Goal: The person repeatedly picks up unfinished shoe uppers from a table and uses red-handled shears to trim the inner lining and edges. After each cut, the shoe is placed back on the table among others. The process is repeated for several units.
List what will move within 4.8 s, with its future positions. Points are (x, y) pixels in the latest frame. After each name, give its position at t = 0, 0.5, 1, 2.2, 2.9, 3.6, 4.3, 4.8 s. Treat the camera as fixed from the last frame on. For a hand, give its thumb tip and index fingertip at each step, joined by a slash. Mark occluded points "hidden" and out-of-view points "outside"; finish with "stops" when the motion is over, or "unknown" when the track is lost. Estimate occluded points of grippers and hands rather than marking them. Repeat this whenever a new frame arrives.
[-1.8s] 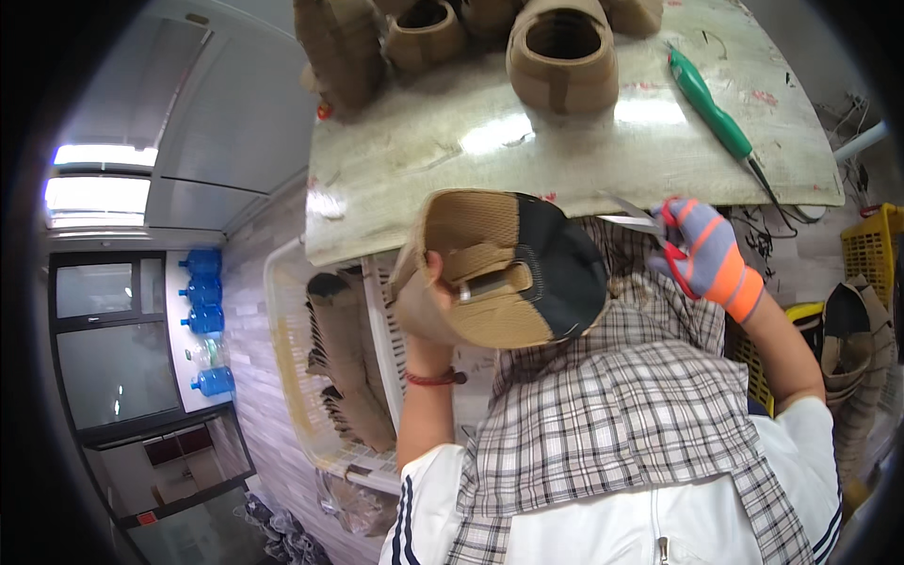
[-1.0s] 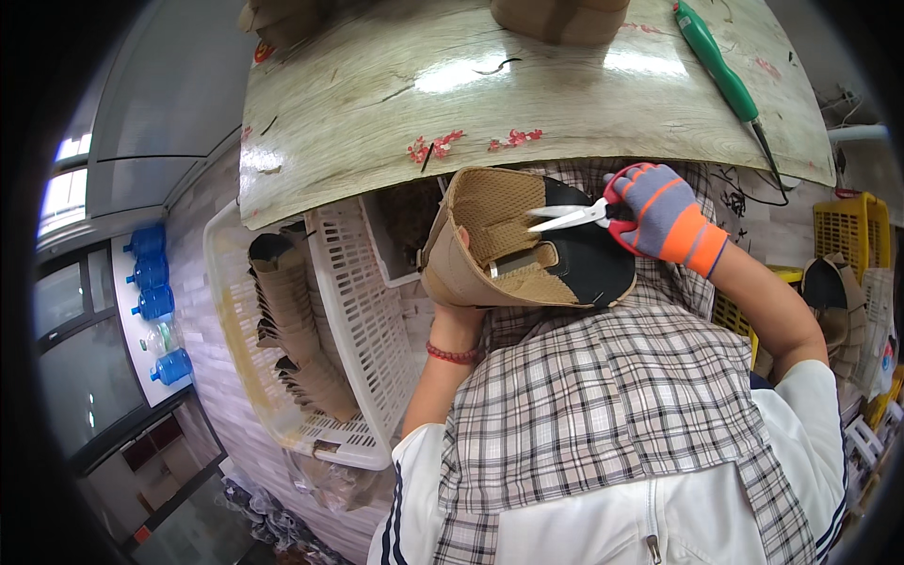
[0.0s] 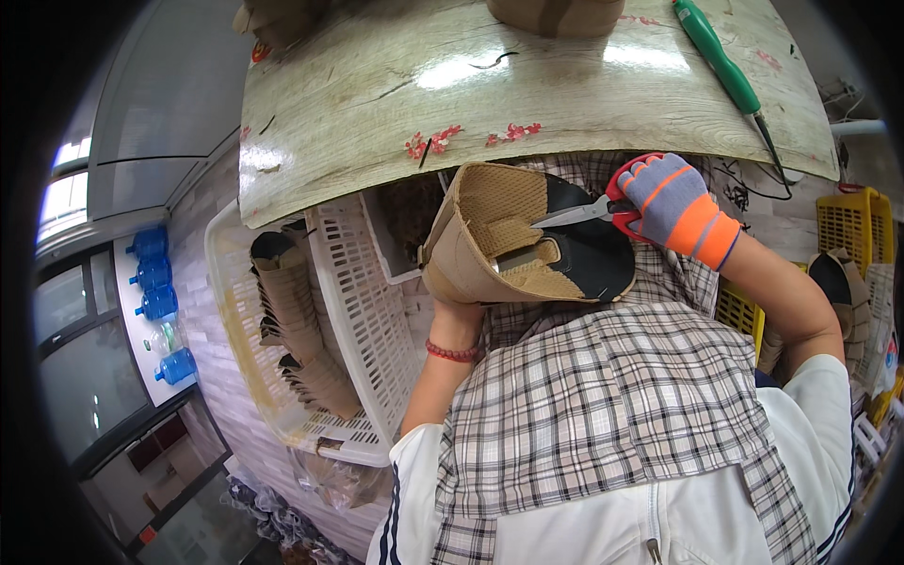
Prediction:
red-handled shears: (600, 209) (590, 220) (546, 212) (588, 262) (589, 263) (536, 269) (569, 264) (549, 269)
tan shoe upper: (520, 237) (521, 240) (519, 244) (508, 258) (512, 267) stops
left hand: (451, 230)/(458, 206) (458, 229)/(459, 205) (460, 221)/(456, 195) (466, 291)/(463, 273) (475, 304)/(468, 283) (474, 304)/(471, 286) (480, 307)/(481, 284) (480, 307)/(481, 284)
right hand: (623, 218)/(623, 194) (601, 221)/(615, 212) (577, 214)/(568, 193) (610, 270)/(607, 244) (611, 273)/(611, 252) (570, 263)/(563, 248) (590, 300)/(597, 248) (570, 316)/(589, 261)

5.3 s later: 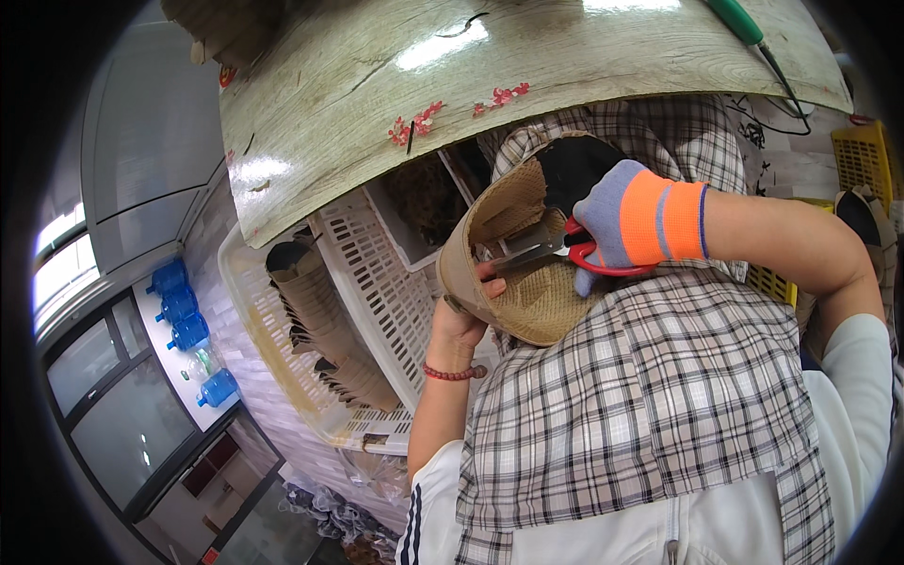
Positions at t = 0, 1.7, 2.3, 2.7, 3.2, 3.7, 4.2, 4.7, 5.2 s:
red-handled shears: (557, 244) (552, 232) (601, 210) (578, 197) (566, 200) (630, 205) (641, 164) (632, 171) (636, 172)
tan shoe upper: (523, 243) (517, 236) (521, 229) (522, 232) (524, 235) (429, 309) hidden outside outside
left hand: (500, 286)/(496, 263) (452, 228)/(448, 210) (474, 214)/(464, 183) (478, 219)/(468, 191) (483, 235)/(474, 201) (386, 313)/(370, 272) unknown
right hand: (580, 293)/(616, 235) (552, 259)/(614, 234) (609, 193)/(645, 248) (585, 188)/(632, 225) (575, 208)/(620, 226) (650, 244)/(647, 212) (643, 203)/(646, 174) (640, 209)/(645, 180) (639, 207)/(641, 173)

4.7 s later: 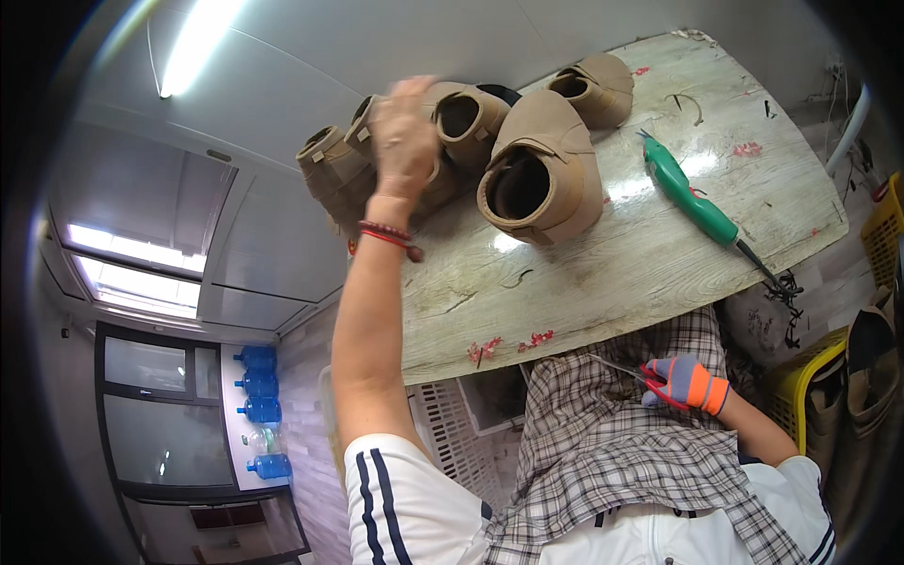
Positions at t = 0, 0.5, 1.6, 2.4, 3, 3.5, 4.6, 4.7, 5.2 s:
red-handled shears: (640, 374) (643, 375) (594, 394) (560, 396) (574, 381) (582, 428) (608, 425) (600, 430) (601, 428)
tan shoe upper: (328, 158) (336, 100) (561, 423) (559, 423) (558, 421) (553, 433) (561, 433) stops
left hand: (437, 126)/(439, 80) (298, 135)/(289, 125) (506, 423)/(518, 414) (500, 420)/(503, 398) (493, 416)/(504, 394) (524, 461)/(521, 450) (526, 462)/(530, 449) stops
right hand: (639, 405)/(653, 378) (640, 403)/(651, 373) (614, 395)/(610, 377) (580, 394)/(577, 375) (600, 385)/(594, 369) (607, 426)/(596, 413) (623, 423)/(619, 407) stops

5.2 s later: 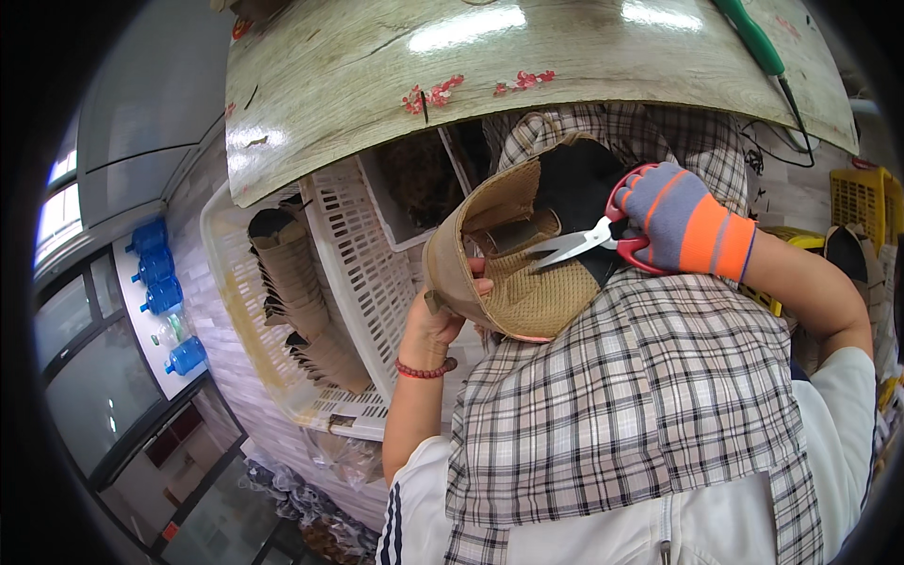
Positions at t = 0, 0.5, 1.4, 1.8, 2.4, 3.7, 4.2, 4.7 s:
red-handled shears: (597, 234) (608, 231) (598, 216) (587, 231) (551, 242) (536, 214) (546, 229) (605, 205)
tan shoe upper: (523, 243) (524, 240) (523, 246) (520, 247) (512, 243) (512, 237) (510, 232) (520, 218)
left hand: (473, 280)/(479, 264) (471, 277)/(479, 265) (486, 286)/(483, 258) (490, 288)/(488, 259) (488, 285)/(482, 262) (436, 213)/(443, 200) (440, 209)/(445, 193) (466, 185)/(481, 167)
right hand: (628, 240)/(619, 213) (640, 237)/(632, 210) (618, 248)/(619, 193) (608, 261)/(624, 222) (579, 292)/(603, 228) (555, 225)/(603, 237) (556, 261)/(611, 234) (620, 183)/(643, 249)

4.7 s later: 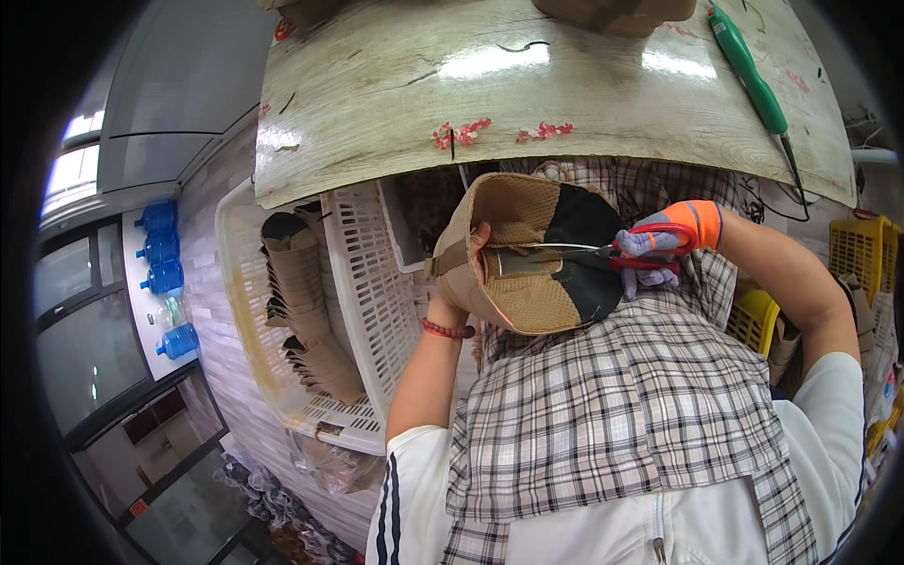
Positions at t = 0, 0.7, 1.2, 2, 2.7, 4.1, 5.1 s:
red-handled shears: (605, 250) (608, 241) (637, 249) (654, 219) (655, 215) (612, 232) (560, 221)
tan shoe upper: (525, 254) (524, 255) (458, 295) outside outside outside hidden
tan shoe upper: hidden hidden outside outside outside (537, 257) (535, 268)
left hand: (480, 220)/(496, 203) (483, 223)/(492, 200) (459, 280)/(451, 239) outside outside (477, 246)/(484, 223) (461, 245)/(473, 222)
right hand: (620, 231)/(637, 293) (615, 235)/(639, 283) (649, 283)/(649, 267) (667, 239)/(637, 254) (667, 237)/(640, 248) (636, 240)/(635, 214) (598, 219)/(587, 193)

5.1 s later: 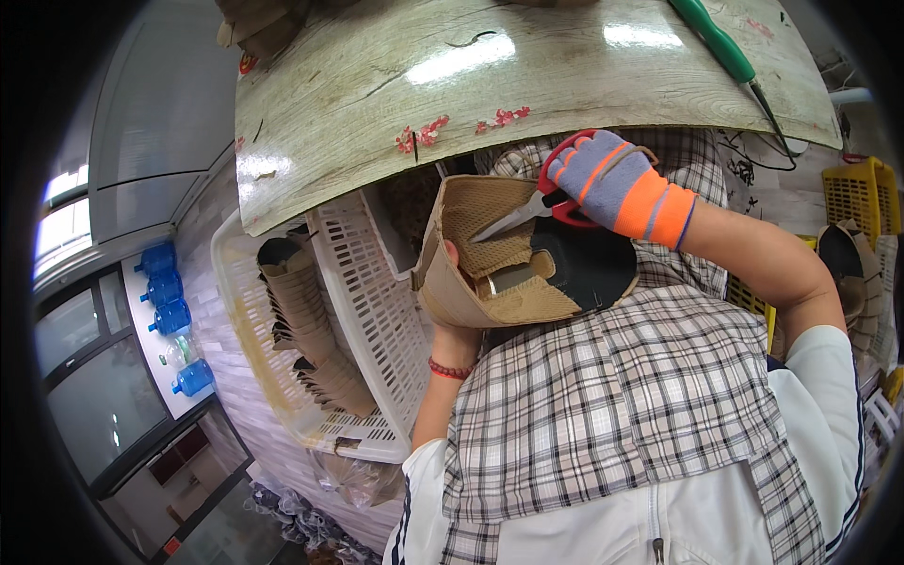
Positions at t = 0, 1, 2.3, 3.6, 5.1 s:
red-handled shears: (535, 206) (582, 257) (586, 252) (587, 236) (580, 249)
left hand: (440, 244)/(451, 221) (474, 299)/(466, 271) (482, 307)/(467, 290) (478, 306)/(468, 288) (482, 311)/(483, 289)
right hand: (574, 198)/(558, 174) (606, 265)/(604, 235) (620, 247)/(607, 226) (612, 267)/(630, 249) (605, 278)/(603, 222)

